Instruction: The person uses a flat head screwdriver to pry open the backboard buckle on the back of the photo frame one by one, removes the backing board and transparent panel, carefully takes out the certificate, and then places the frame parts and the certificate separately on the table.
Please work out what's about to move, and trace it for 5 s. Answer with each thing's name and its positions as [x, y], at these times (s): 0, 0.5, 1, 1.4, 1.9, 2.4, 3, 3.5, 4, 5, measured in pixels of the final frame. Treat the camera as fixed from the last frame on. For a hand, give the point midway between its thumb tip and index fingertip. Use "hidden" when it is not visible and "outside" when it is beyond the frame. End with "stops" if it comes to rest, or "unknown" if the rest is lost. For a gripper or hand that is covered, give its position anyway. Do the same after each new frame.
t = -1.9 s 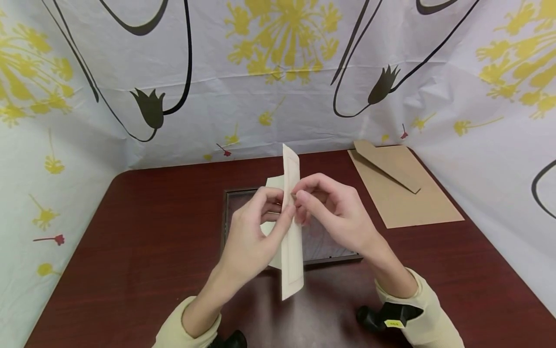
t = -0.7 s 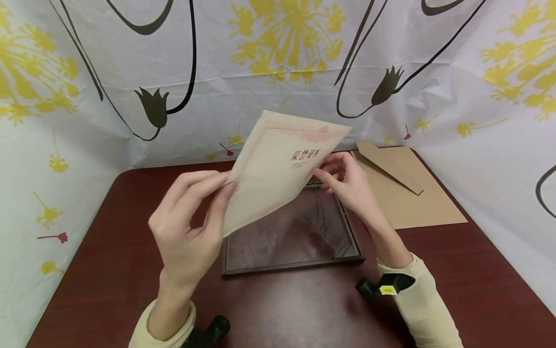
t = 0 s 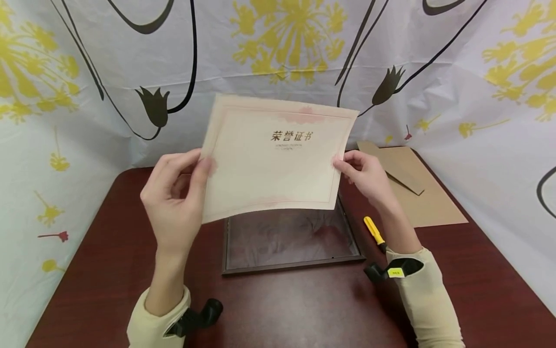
cream certificate with pink border: [276, 158] [278, 174] [281, 190] [282, 193] [282, 193] [286, 193] [297, 171] [303, 167] [305, 177] [313, 177]
dark brown photo frame: [292, 226] [292, 226] [292, 226] [292, 226] [291, 238] [292, 253] stops
transparent plastic panel: [292, 228] [292, 228] [292, 228] [292, 228] [291, 239] [292, 254] stops
left hand: [213, 158] [226, 165] [234, 183] [237, 185] [236, 189] [240, 190] [251, 168] [258, 167] [262, 182] [272, 187]
right hand: [339, 163] [340, 172] [337, 185] [335, 186] [336, 186] [339, 187] [353, 170] [357, 165] [359, 177] [364, 180]

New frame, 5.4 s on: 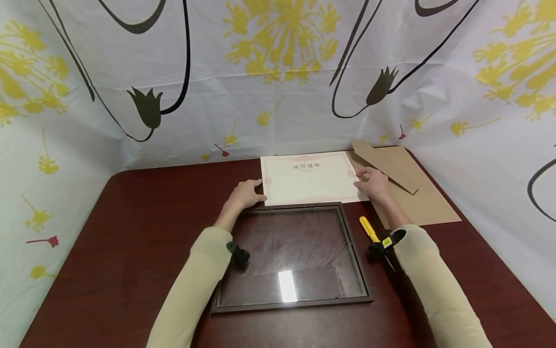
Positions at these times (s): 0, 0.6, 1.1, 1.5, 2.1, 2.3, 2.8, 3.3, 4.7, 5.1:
left hand: [269, 187] [260, 188] [244, 192] [233, 204] [230, 217] [229, 218] [227, 215] [227, 211] [227, 215] [226, 219]
right hand: [361, 180] [360, 176] [346, 181] [338, 198] [343, 208] stops

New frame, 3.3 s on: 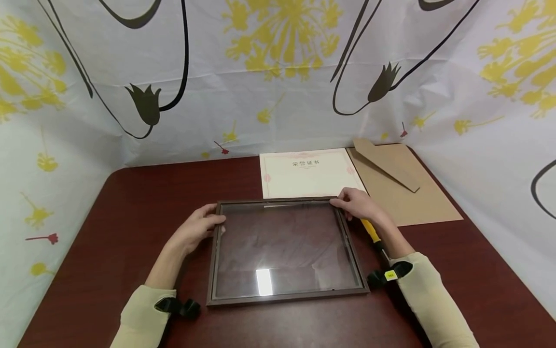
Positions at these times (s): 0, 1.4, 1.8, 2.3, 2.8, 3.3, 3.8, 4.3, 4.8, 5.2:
transparent plastic panel: [283, 248] [283, 249] [283, 250] [283, 252] [283, 251] [281, 248] [278, 248] [270, 241] [262, 215] [242, 188]
left hand: [227, 209] [226, 213] [225, 217] [225, 219] [230, 216] [230, 209] [233, 219] [223, 212] [209, 195] [190, 175]

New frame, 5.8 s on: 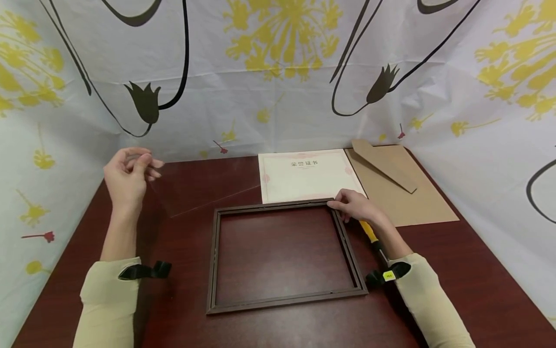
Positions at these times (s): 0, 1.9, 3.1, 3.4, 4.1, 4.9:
transparent plastic panel: [207, 164] [198, 187] [204, 187] [206, 187] [213, 188] hidden
left hand: [155, 152] [149, 165] [163, 179] [167, 181] [173, 184] unknown

